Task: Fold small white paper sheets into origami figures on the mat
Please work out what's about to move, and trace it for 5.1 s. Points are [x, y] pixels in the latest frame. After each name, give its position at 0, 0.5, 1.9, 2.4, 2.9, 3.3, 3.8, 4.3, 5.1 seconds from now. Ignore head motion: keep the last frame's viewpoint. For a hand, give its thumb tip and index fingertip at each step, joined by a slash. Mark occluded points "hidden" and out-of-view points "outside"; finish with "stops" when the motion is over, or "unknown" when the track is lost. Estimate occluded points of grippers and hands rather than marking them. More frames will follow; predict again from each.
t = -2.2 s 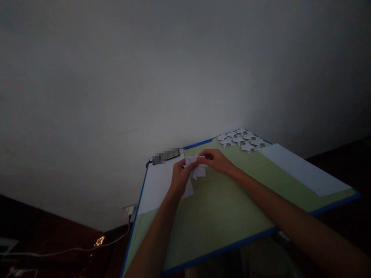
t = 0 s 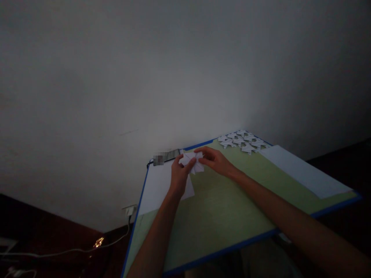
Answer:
white folded origami paper: [193, 162] [195, 155] [194, 156] [197, 157] [200, 155] [197, 157] [197, 157] [197, 160] [195, 157]
left hand: [196, 158]/[190, 154] [191, 156]/[186, 150] [196, 158]/[191, 149] [200, 161]/[187, 148] [200, 162]/[197, 165] [195, 158]/[193, 158] [193, 157]/[192, 157] [194, 159]/[193, 160] [196, 159]/[192, 157]
right hand: [199, 160]/[195, 153] [201, 155]/[198, 146] [197, 159]/[192, 153] [197, 157]/[196, 158] [200, 153]/[199, 152] [201, 154]/[202, 152] [200, 154]/[199, 153] [198, 156]/[199, 156] [199, 154]/[199, 153]

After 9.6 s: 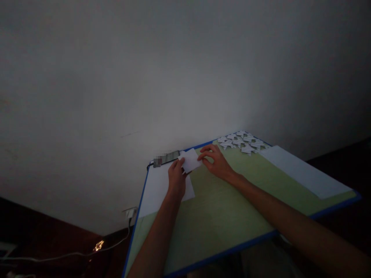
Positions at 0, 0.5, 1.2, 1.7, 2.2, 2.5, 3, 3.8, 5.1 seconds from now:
white folded origami paper: [190, 160] [192, 157] [191, 157] [192, 165] [193, 165] [197, 167] stops
left hand: [186, 158]/[184, 161] [190, 157]/[190, 158] [188, 158]/[188, 158] [187, 160]/[186, 159] [188, 161]/[187, 161] [193, 170]/[195, 167] [195, 175]/[199, 175] [198, 173]/[199, 175] [196, 172]/[197, 171]
right hand: [203, 158]/[198, 160] [198, 159]/[197, 157] [199, 158]/[201, 157] [202, 169]/[192, 159] [200, 165]/[197, 165] [201, 171]/[196, 169] [204, 175]/[201, 174] [202, 171]/[200, 172] [204, 171]/[200, 170]

